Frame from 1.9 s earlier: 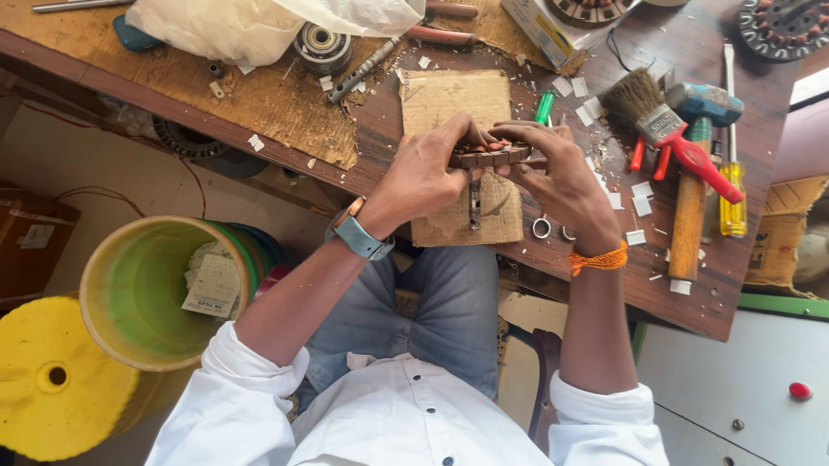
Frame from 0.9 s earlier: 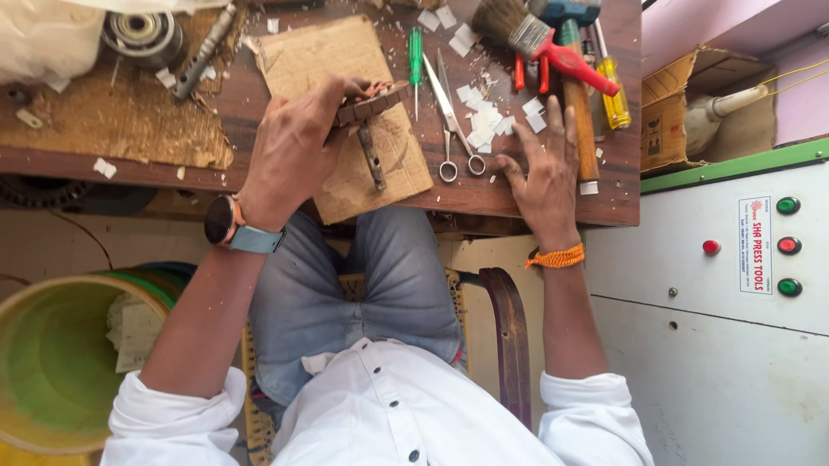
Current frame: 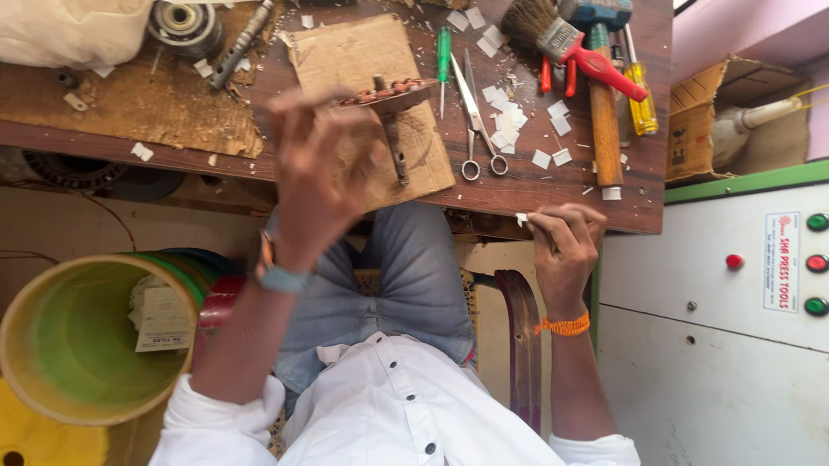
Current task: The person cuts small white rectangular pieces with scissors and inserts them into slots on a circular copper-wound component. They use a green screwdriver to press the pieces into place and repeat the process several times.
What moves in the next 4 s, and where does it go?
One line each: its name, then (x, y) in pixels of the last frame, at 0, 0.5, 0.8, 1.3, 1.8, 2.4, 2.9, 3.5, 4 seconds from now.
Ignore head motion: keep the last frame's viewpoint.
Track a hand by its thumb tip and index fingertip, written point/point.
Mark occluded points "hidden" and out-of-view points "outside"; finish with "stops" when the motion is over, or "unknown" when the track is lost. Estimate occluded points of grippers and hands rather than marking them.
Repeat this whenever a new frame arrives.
steel scissors: (475, 123) (475, 123) (475, 123) (462, 125) (485, 210) (350, 298) (359, 218) (438, 193) (380, 268)
small white rectangular piece: (522, 219) (439, 231) (407, 259) (366, 257) (357, 257) (346, 256) (368, 247) (396, 236) (355, 209)
left hand: (393, 155)/(379, 119) (430, 235)/(431, 222) (401, 256)/(405, 258) (364, 252)/(364, 249) (339, 230)/(347, 237) (323, 224)/(317, 182) (356, 204)/(361, 173) (395, 232)/(399, 218) (349, 202)/(353, 200)
right hand: (524, 222)/(527, 214) (474, 204)/(483, 198) (490, 169)/(510, 151) (469, 166)/(494, 153) (504, 242)/(532, 194) (360, 281)/(368, 244) (387, 238)/(382, 214) (421, 235)/(414, 205) (397, 320)/(377, 288)

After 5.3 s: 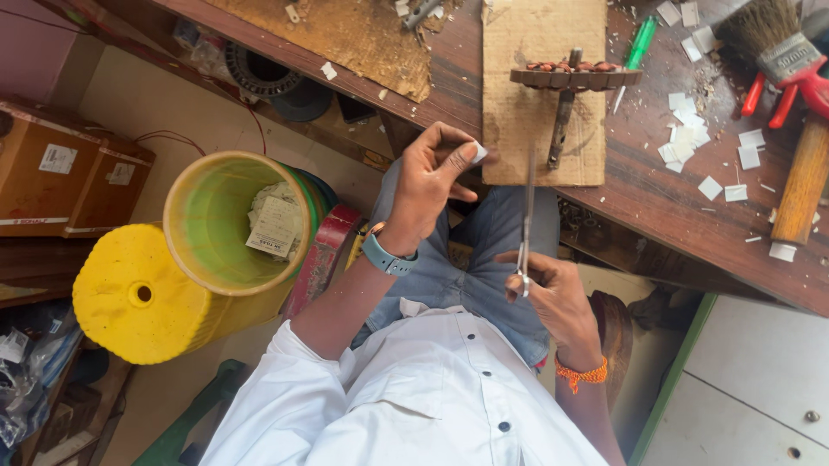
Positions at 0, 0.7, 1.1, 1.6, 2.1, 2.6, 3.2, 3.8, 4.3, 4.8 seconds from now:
steel scissors: (525, 236) (503, 230) (500, 225) (697, 209) (639, 152) (687, 141) stops
small white rectangular piece: (478, 153) (495, 171) (493, 170) (473, 151) (482, 179) (497, 212) (509, 217) (491, 203) (532, 193) (511, 187)
left hand: (475, 147)/(477, 146) (489, 166)/(494, 161) (488, 163)/(491, 160) (466, 156)/(462, 152) (471, 180)/(476, 178) (491, 208)/(493, 208) (502, 217)/(506, 215) (492, 199)/(486, 201) (528, 202)/(529, 187) (504, 191)/(502, 185)
right hand: (501, 283)/(499, 265) (488, 296)/(477, 263) (483, 291)/(482, 266) (640, 253)/(658, 221) (656, 191)/(657, 167) (505, 217)/(508, 201) (516, 224)/(519, 217) (497, 204)/(497, 195) (536, 192)/(542, 181) (519, 191)/(525, 178)

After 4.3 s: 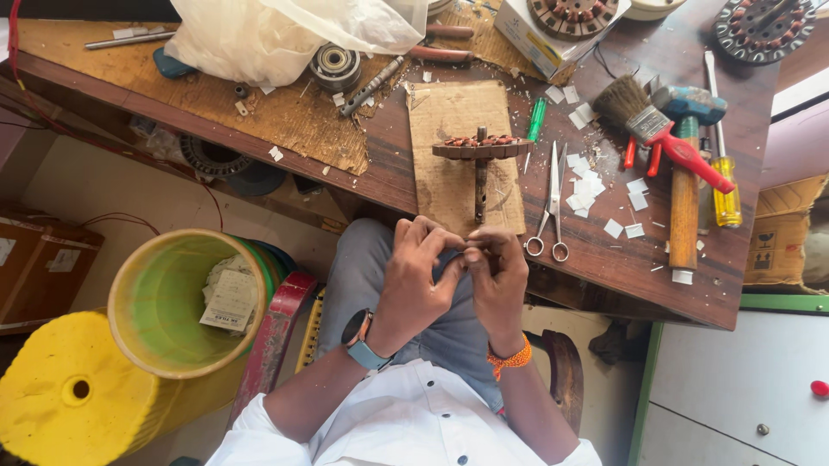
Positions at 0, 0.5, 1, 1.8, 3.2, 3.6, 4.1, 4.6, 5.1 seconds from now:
small white rectangular piece: (465, 249) (446, 244) (448, 258) (454, 247) (517, 236) (540, 197) (493, 176) (492, 184) (511, 160)
left hand: (460, 256)/(459, 243) (441, 248)/(439, 243) (440, 254)/(443, 254) (447, 248)/(446, 244) (482, 233)/(482, 195) (484, 159)/(494, 127) (479, 168)/(490, 135) (479, 163)/(491, 130) (491, 169)/(493, 140)
right hand: (470, 247)/(474, 237) (455, 247)/(456, 236) (451, 264)/(454, 254) (454, 248)/(458, 240) (523, 242)/(521, 229) (546, 190)/(549, 191) (499, 176)/(504, 174) (494, 184)/(505, 182) (518, 163)/(523, 162)

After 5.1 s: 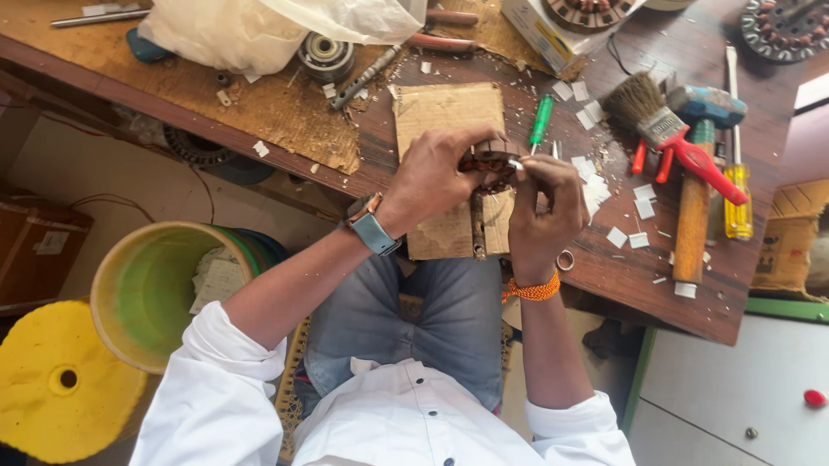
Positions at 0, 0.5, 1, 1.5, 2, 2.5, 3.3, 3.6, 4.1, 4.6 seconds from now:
copper-wound stator with shaft: (487, 162) (490, 165) (475, 172) (483, 174) (487, 173) (495, 167) (495, 168) (482, 167) (475, 182) (474, 190)
small white rectangular piece: (514, 164) (507, 170) (501, 178) (499, 182) (505, 176) (505, 172) hidden hidden hidden hidden
left hand: (492, 173)/(496, 142) (495, 174)/(501, 142) (484, 190)/(508, 150) (482, 184)/(499, 172) (492, 185)/(490, 174) (496, 179)/(501, 169) (476, 172)/(492, 148) (472, 193)/(489, 139) (484, 201)/(468, 158) (481, 212)/(461, 180)
right hand: (522, 168)/(527, 168) (519, 172)/(517, 167) (509, 181)/(513, 171) (512, 187)/(513, 177) (514, 188)/(509, 174) (524, 190)/(509, 170) (489, 176)/(515, 148) (487, 180)/(505, 141) (479, 198)/(499, 162) (481, 208)/(497, 188)

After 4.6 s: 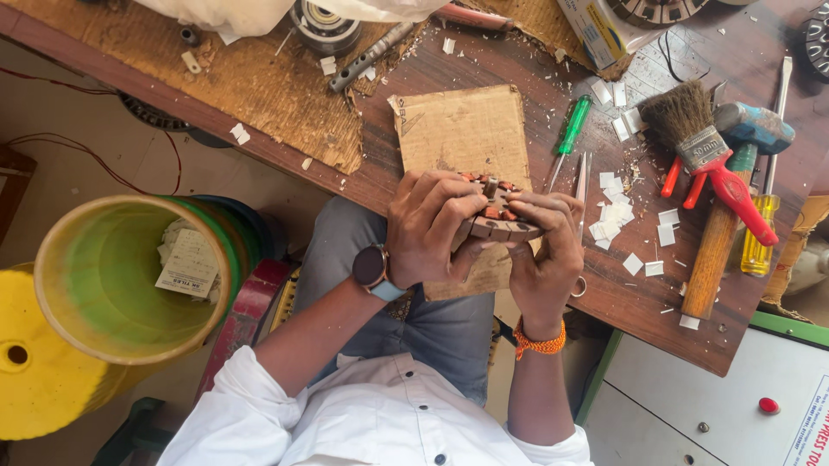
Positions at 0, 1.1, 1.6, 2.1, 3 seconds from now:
copper-wound stator with shaft: (495, 217) (491, 214) (505, 201) (502, 172) (497, 177)
green screwdriver: (571, 132) (571, 132) (571, 132) (562, 120) (611, 215)
left hand: (497, 236)/(480, 198) (481, 232)/(493, 209) (477, 214)/(501, 186) (476, 184)/(508, 155) (481, 199)/(505, 157)
right hand: (495, 227)/(516, 207) (516, 221)/(521, 204) (538, 210)/(530, 174) (527, 113)/(581, 45) (579, 206)/(645, 194)

